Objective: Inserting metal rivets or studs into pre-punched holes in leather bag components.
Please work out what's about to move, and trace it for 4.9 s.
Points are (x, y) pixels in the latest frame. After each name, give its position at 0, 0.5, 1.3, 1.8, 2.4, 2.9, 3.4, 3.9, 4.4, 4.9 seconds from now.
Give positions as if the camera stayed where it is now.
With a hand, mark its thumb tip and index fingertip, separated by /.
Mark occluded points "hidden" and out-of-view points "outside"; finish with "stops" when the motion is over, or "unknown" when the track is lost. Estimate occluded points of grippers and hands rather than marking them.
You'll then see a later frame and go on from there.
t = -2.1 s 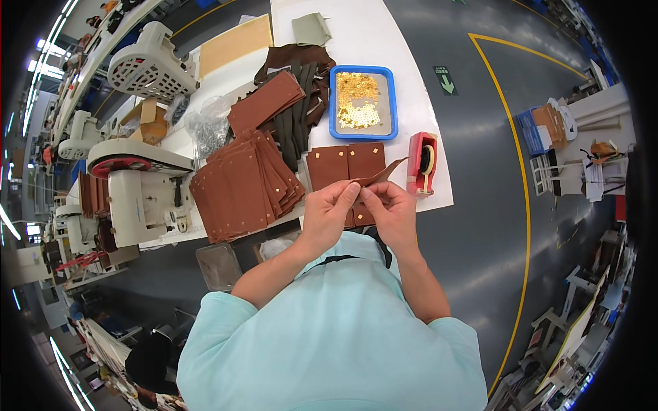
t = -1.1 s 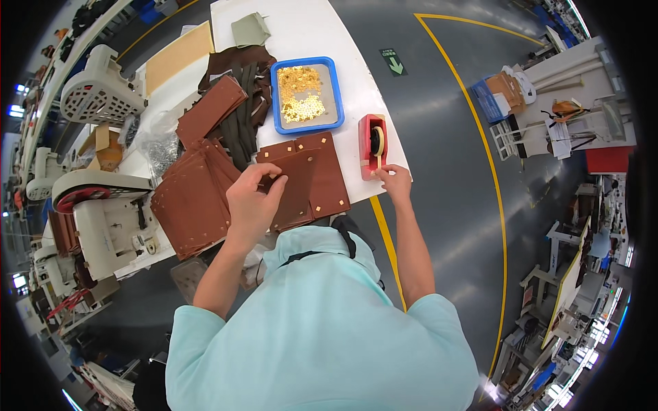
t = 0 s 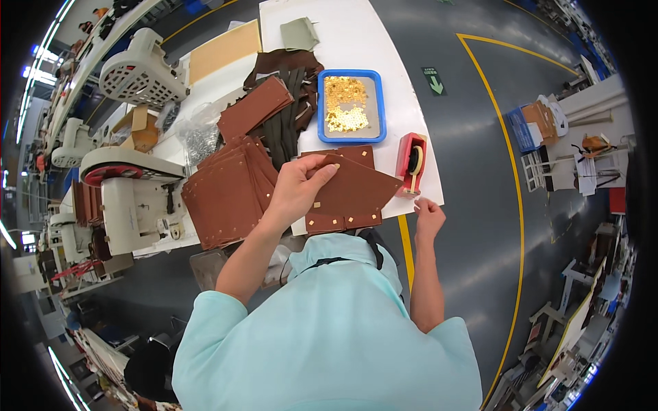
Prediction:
brown leather panel with gold studs: (352, 188) (357, 194) (351, 201) (344, 211) (340, 201) (351, 183) (353, 179) (363, 174) (367, 182) (369, 175)
left hand: (333, 167)/(337, 168) (353, 186)/(355, 191) (329, 181)/(333, 183) (297, 193)/(291, 165) (334, 193)/(331, 187) (332, 176)/(331, 172) (335, 175)/(335, 172) (344, 177)/(346, 173) (352, 187)/(352, 181) (345, 184)/(347, 177)
right hand: (419, 198)/(417, 198) (359, 196)/(359, 195) (393, 185)/(398, 184) (380, 207)/(378, 199) (409, 187)/(414, 187) (410, 190)/(410, 192) (407, 194)/(405, 195) (383, 193)/(379, 193) (358, 196)/(357, 198) (359, 194)/(361, 206)

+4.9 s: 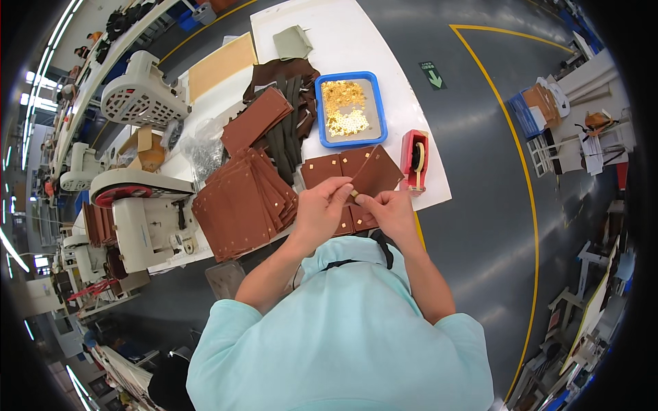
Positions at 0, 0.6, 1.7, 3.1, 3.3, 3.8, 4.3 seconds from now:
brown leather panel with gold studs: (372, 177) (353, 187) (362, 178) (367, 187) (364, 181) (359, 197) (337, 211)
left hand: (349, 188)/(350, 180) (325, 184)/(329, 171) (334, 164)/(336, 163) (354, 178)/(358, 186) (357, 181)/(360, 187) (346, 180)/(350, 185) (333, 196)/(331, 189)
right hand: (363, 196)/(367, 208) (413, 184)/(414, 186) (415, 195)/(412, 195) (366, 188)/(365, 191) (364, 186)/(363, 190) (369, 185)/(373, 189) (366, 202)/(362, 196)

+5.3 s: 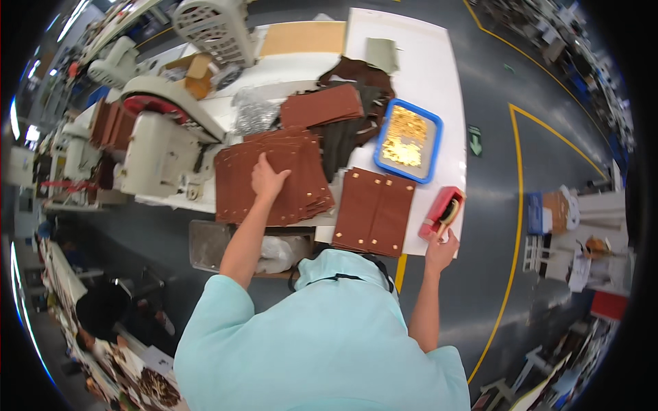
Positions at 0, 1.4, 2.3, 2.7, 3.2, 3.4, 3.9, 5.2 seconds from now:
brown leather panel with gold studs: (262, 183) (345, 176) (409, 216) (412, 215) (393, 212) (387, 203) (382, 200) (409, 215)
left hand: (285, 172)/(262, 154) (334, 144)/(334, 138) (402, 207)/(403, 215) (403, 211)/(401, 215) (377, 186)/(383, 172) (379, 192)/(384, 186) (378, 189)/(377, 184) (409, 217)/(411, 212)
right hand: (430, 231)/(441, 228) (424, 244)/(423, 247) (405, 217)/(403, 216) (407, 214)/(405, 216) (437, 228)/(439, 229) (428, 229)/(430, 232) (427, 235)/(424, 235) (412, 220)/(409, 220)

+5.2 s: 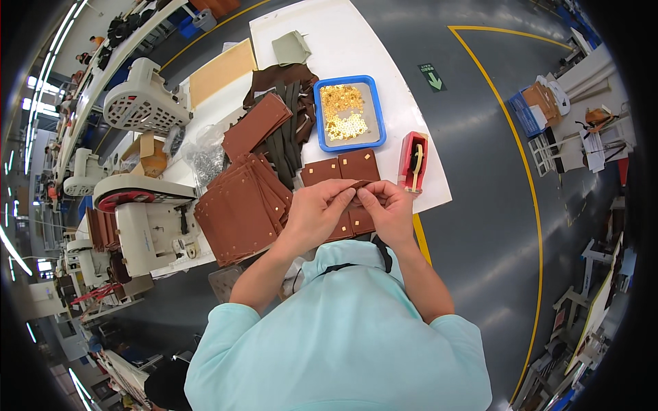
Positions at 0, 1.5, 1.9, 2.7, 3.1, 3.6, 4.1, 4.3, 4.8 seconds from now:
brown leather panel with gold studs: (355, 189) (336, 201) (344, 195) (354, 189) (370, 189) (371, 190) (367, 189) (358, 201) (332, 197)
left hand: (351, 192)/(355, 185) (328, 193)/(324, 188) (323, 186)/(320, 183) (331, 179)/(332, 178) (353, 190)/(354, 186) (355, 192)/(356, 188) (349, 191)/(350, 189) (337, 187)/(338, 184) (326, 193)/(330, 186)
right hand: (361, 192)/(360, 192) (414, 187)/(419, 184) (412, 187)/(411, 188) (412, 196)/(411, 197) (358, 204)/(356, 204) (358, 206)/(356, 206) (358, 202)/(362, 207) (406, 180)/(405, 188) (410, 186)/(409, 187)

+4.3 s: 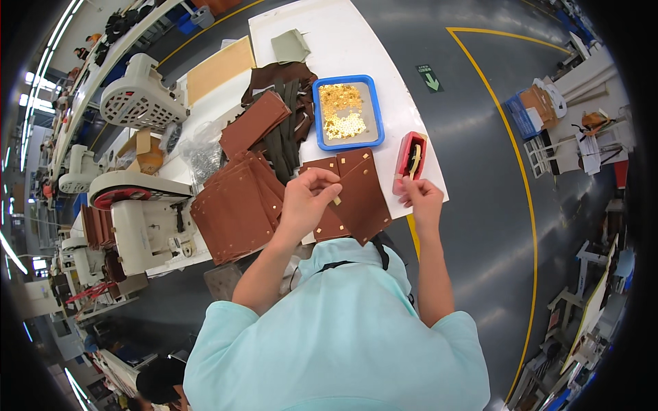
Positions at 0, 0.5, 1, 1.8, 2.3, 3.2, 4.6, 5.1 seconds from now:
brown leather panel with gold studs: (358, 200) (336, 194) (355, 187) (366, 190) (366, 189) (336, 223) (365, 199) (365, 199)
brown leather panel with gold studs: hidden hidden hidden hidden hidden hidden (228, 219) (236, 208)
left hand: (337, 186)/(338, 182) (325, 192)/(330, 185) (336, 176)/(336, 166) (357, 183)/(359, 184) (357, 191)/(359, 186) (316, 191)/(322, 198) (247, 196)/(220, 195) (227, 186)/(221, 187)
right hand: (405, 180)/(404, 187) (407, 185)/(406, 187) (406, 194)/(403, 195) (363, 194)/(361, 195) (364, 191)/(360, 194) (365, 210)/(360, 202) (405, 189)/(423, 183) (411, 193)/(421, 187)

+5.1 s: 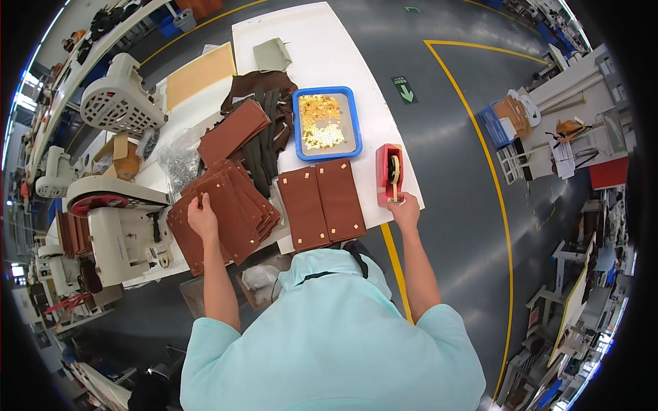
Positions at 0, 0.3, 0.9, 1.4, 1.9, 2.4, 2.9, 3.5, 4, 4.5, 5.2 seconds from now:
brown leather panel with gold studs: (214, 219) (254, 205) (326, 202) (328, 200) (341, 196) (351, 194) (352, 192) (337, 202) (302, 189) (335, 210) (340, 206)
left hand: (205, 195)/(199, 197) (241, 185)/(239, 181) (313, 192)/(310, 188) (313, 187)/(312, 185) (317, 185)/(323, 188) (334, 199)/(338, 200) (335, 202)/(336, 199) (307, 187)/(316, 177) (311, 197)/(307, 184) (315, 193)/(320, 181) (337, 202)/(338, 203)
right hand: (387, 201)/(397, 195) (393, 196)/(391, 198) (392, 201)/(390, 204) (394, 202)/(390, 205) (390, 205)/(389, 206) (343, 209)/(344, 211) (340, 205)/(346, 213) (391, 196)/(395, 194) (390, 200)/(387, 202) (394, 211)/(393, 214) (344, 207)/(343, 208)

